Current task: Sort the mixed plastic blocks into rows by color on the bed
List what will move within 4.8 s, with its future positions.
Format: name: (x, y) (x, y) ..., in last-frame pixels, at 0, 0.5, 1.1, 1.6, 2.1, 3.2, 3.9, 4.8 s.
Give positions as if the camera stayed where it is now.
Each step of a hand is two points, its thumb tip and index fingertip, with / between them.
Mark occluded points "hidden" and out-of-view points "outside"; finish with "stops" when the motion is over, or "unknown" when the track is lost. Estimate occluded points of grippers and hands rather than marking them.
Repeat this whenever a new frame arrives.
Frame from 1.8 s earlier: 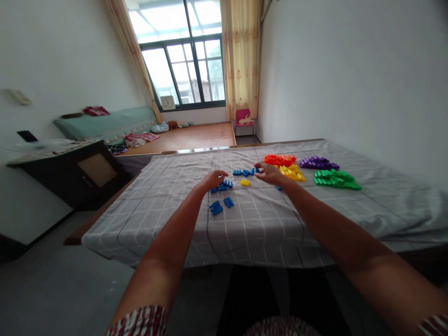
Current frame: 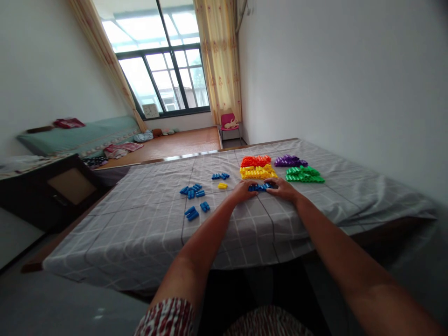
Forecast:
blue plastic block: (191, 214) (191, 214) (206, 198) (226, 205) (235, 191) (247, 187) hidden hidden
blue plastic block: (205, 206) (205, 206) (225, 199) (233, 197) (265, 177) (265, 184) hidden hidden
left hand: (259, 195)/(258, 185) (188, 212)/(195, 203) (206, 200)/(206, 195) (220, 210)/(224, 200) (234, 194)/(233, 189) (249, 193)/(248, 185) (198, 194)/(199, 187) (196, 184)/(200, 185)
right hand: (267, 190)/(263, 183) (249, 183)/(245, 180) (229, 200)/(225, 196) (238, 201)/(226, 196) (262, 183)/(260, 175) (265, 186)/(264, 181) (237, 181)/(232, 179) (227, 186)/(220, 181)

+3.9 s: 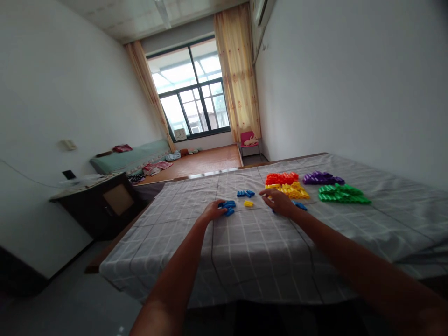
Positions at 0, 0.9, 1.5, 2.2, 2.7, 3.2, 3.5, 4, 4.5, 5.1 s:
blue plastic block: hidden (231, 212) (235, 212) (238, 213) (240, 213) (306, 194) (310, 200) (305, 204) hidden hidden
blue plastic block: hidden (225, 207) (228, 209) (226, 208) (228, 208) (257, 199) (284, 199) (285, 203) hidden hidden
left hand: (225, 210)/(226, 203) (223, 200)/(227, 201) (228, 208)/(232, 205) (226, 205)/(226, 206) (231, 212)/(232, 207) (257, 203)/(260, 196) (284, 205)/(289, 198) (289, 209)/(291, 199) (232, 204)/(236, 199) (237, 209)/(238, 203)
right hand: (265, 198)/(259, 195) (253, 203)/(246, 197) (239, 217)/(234, 211) (240, 215)/(241, 212) (240, 217)/(238, 209) (306, 198)/(303, 190) (311, 205)/(306, 197) (308, 205)/(304, 199) (312, 199)/(310, 197) (253, 194)/(249, 188)

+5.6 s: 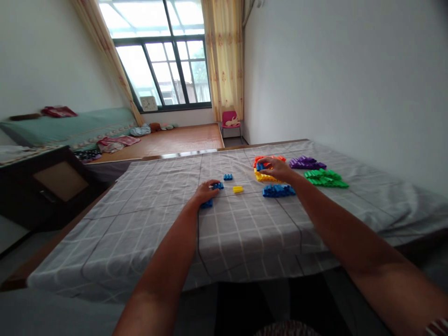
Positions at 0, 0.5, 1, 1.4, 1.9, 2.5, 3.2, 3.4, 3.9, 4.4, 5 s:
blue plastic block: (260, 167) (293, 184) (293, 185) hidden hidden hidden hidden hidden hidden hidden hidden
blue plastic block: (218, 186) (247, 181) (256, 192) (258, 191) hidden hidden hidden hidden hidden hidden hidden
bunch of blue blocks: (279, 191) (279, 191) (279, 191) (278, 190) (284, 189) (290, 186) (284, 188) stops
left hand: (218, 190)/(220, 183) (244, 186)/(246, 179) (257, 198)/(258, 188) (262, 195)/(261, 186) (286, 185)/(283, 185) (285, 192)/(287, 182) (276, 196)/(273, 183) (279, 195)/(276, 183) (279, 197)/(274, 183) (278, 193)/(277, 182) (268, 193)/(273, 182)
right hand: (261, 173)/(258, 165) (295, 190)/(290, 180) stops

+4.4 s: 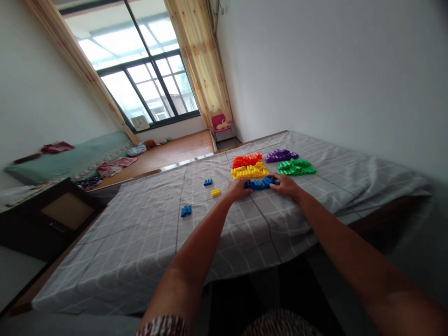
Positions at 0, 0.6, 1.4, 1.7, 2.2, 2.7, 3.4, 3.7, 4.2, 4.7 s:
blue plastic block: (208, 182) (208, 182) (208, 182) (207, 184) (207, 182) (256, 165) (264, 175) (265, 179) hidden hidden
blue plastic block: (186, 211) (186, 211) (188, 212) (187, 197) (187, 199) (205, 184) (239, 182) (233, 185) hidden hidden
left hand: (252, 191)/(251, 181) (242, 193)/(247, 181) (185, 219)/(190, 207) (189, 203)/(190, 194) (189, 202)/(189, 194) (207, 188)/(205, 181) (241, 186)/(239, 177) (235, 189)/(233, 180) (231, 192)/(231, 183) (213, 199)/(219, 190)
right hand: (271, 185)/(266, 177) (270, 185)/(265, 177) (239, 178)/(236, 172) (208, 188)/(205, 182) (209, 185)/(207, 183) (258, 168)/(256, 165) (266, 179)/(263, 173) (265, 183)/(261, 176) (269, 176)/(265, 172) (273, 173)/(271, 169)

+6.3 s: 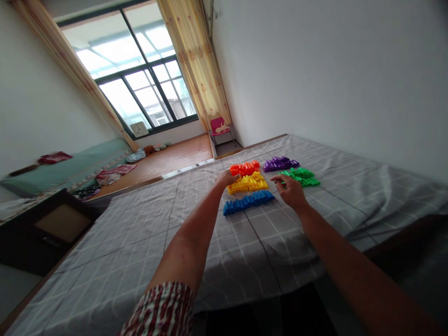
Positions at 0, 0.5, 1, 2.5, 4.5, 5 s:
left hand: (241, 177)/(235, 179) (238, 180)/(234, 178) (230, 177)/(232, 179) (218, 193)/(222, 191) stops
right hand: (277, 183)/(271, 181) (277, 183)/(271, 182) (278, 184)/(272, 182) (259, 178)/(260, 175) unknown

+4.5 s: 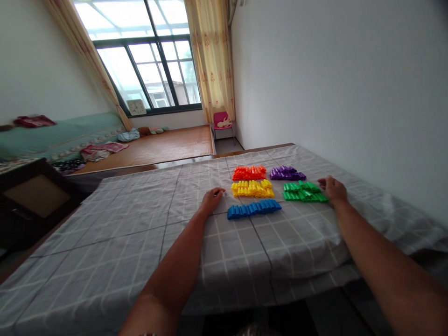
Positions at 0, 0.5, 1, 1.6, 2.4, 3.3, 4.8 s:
bunch of blue blocks: (254, 209) (254, 209) (254, 209) (249, 207) (175, 202) (167, 206) (167, 206)
bunch of yellow blocks: (253, 189) (253, 189) (253, 189) (253, 189) (253, 189) (252, 190) (200, 198)
left hand: (222, 193)/(225, 191) (222, 193)/(226, 192) (228, 188)/(230, 192) (239, 222)/(238, 200) (174, 198)/(173, 190) (243, 204)/(242, 185) (197, 194)/(199, 185)

